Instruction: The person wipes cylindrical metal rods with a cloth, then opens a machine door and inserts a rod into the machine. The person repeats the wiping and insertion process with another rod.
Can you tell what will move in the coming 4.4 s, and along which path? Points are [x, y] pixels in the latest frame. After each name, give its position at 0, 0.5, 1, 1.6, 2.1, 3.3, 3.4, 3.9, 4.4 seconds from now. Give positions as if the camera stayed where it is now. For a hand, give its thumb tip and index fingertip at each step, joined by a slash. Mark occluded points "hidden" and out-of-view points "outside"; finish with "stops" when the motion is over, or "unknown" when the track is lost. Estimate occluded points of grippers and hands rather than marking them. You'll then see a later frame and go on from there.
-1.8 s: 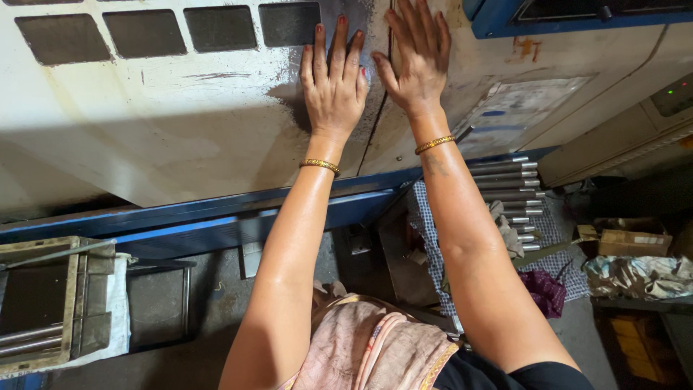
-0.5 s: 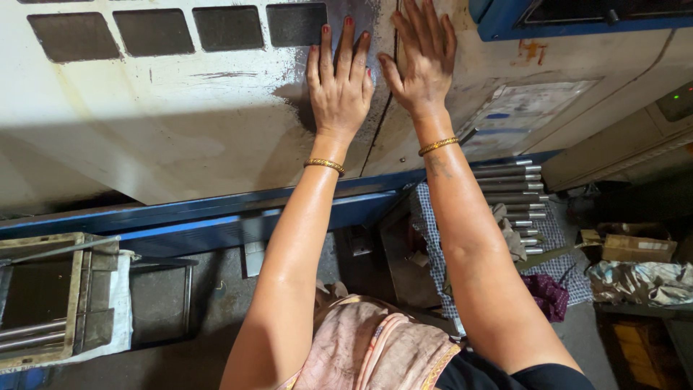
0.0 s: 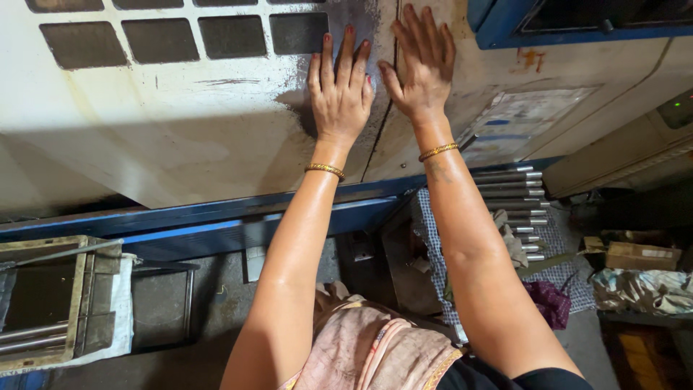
left hand: [366, 75]/[364, 38] [369, 76]/[366, 40] [373, 78]/[370, 43] [375, 74]/[375, 34] [374, 70]/[376, 31] [378, 85]/[391, 59] [394, 110]/[422, 93] [433, 142]/[461, 127] [398, 119]/[438, 96]
right hand: [379, 58]/[396, 21] [382, 61]/[400, 24] [388, 75]/[403, 36] [355, 189]/[332, 164] [353, 184]/[334, 156] [380, 51]/[375, 12] [383, 50]/[377, 8] [384, 42]/[379, 6] [385, 42]/[380, 8]

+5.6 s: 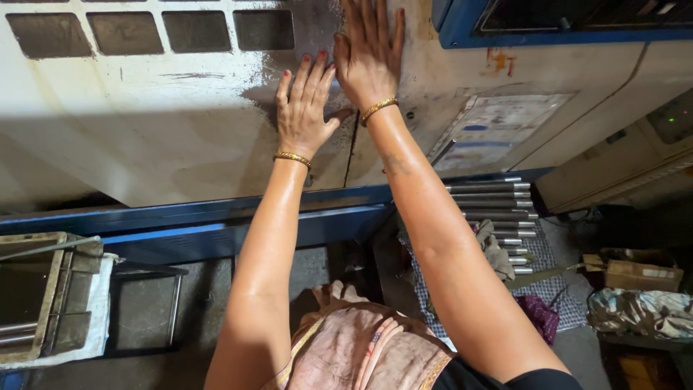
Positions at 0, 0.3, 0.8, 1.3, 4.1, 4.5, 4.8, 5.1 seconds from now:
left hand: [343, 115]/[332, 65] [339, 115]/[332, 66] [338, 115]/[332, 67] [340, 116]/[332, 67] [304, 105]/[300, 96] [317, 126]/[302, 118] [317, 127]/[300, 119] [305, 126]/[287, 120]

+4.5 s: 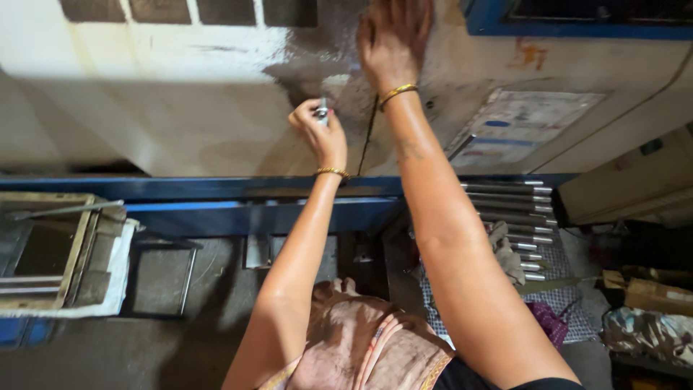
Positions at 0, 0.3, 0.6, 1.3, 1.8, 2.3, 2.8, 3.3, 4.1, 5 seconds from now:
white sliding machine door with window grid: [214, 65] [212, 64] [204, 60] [98, 77] [54, 82] [37, 75] [33, 75] [15, 66] stops
left hand: [331, 107]/[317, 98] [332, 109]/[316, 100] [321, 107]/[303, 99] [196, 106]/[188, 103] [91, 106]/[63, 90] [49, 97]/[31, 89] [56, 101]/[47, 97] [75, 108]/[67, 105] [93, 107]/[86, 108] [99, 112]/[92, 115]

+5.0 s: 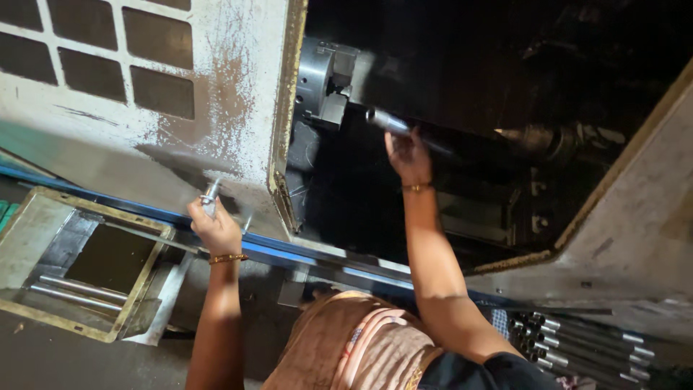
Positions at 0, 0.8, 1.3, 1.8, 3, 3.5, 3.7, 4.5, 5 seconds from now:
shiny machined steel rod: [409, 132] [382, 293] outside outside outside stops
left hand: [217, 197]/[209, 199] [198, 201]/[178, 192] unknown
right hand: [416, 114]/[407, 113] [385, 278]/[369, 295] outside outside outside outside outside outside outside

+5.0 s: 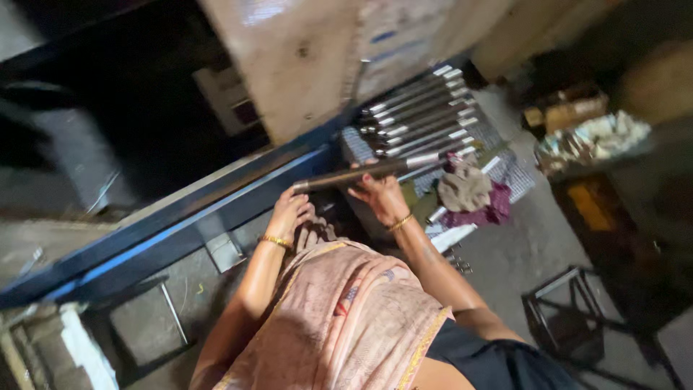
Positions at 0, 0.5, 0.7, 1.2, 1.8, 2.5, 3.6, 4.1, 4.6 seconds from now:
dark steel rod with shiny ends: [366, 172] [264, 211] [218, 179] [104, 35] outside outside outside stops
left hand: [308, 193]/[301, 181] [216, 260]/[208, 244] [155, 253]/[144, 235] outside outside outside outside outside outside
right hand: [362, 174]/[365, 162] [262, 213]/[262, 199] [215, 182]/[217, 165] [96, 46]/[98, 19] outside outside [72, 70]/[69, 61] outside outside

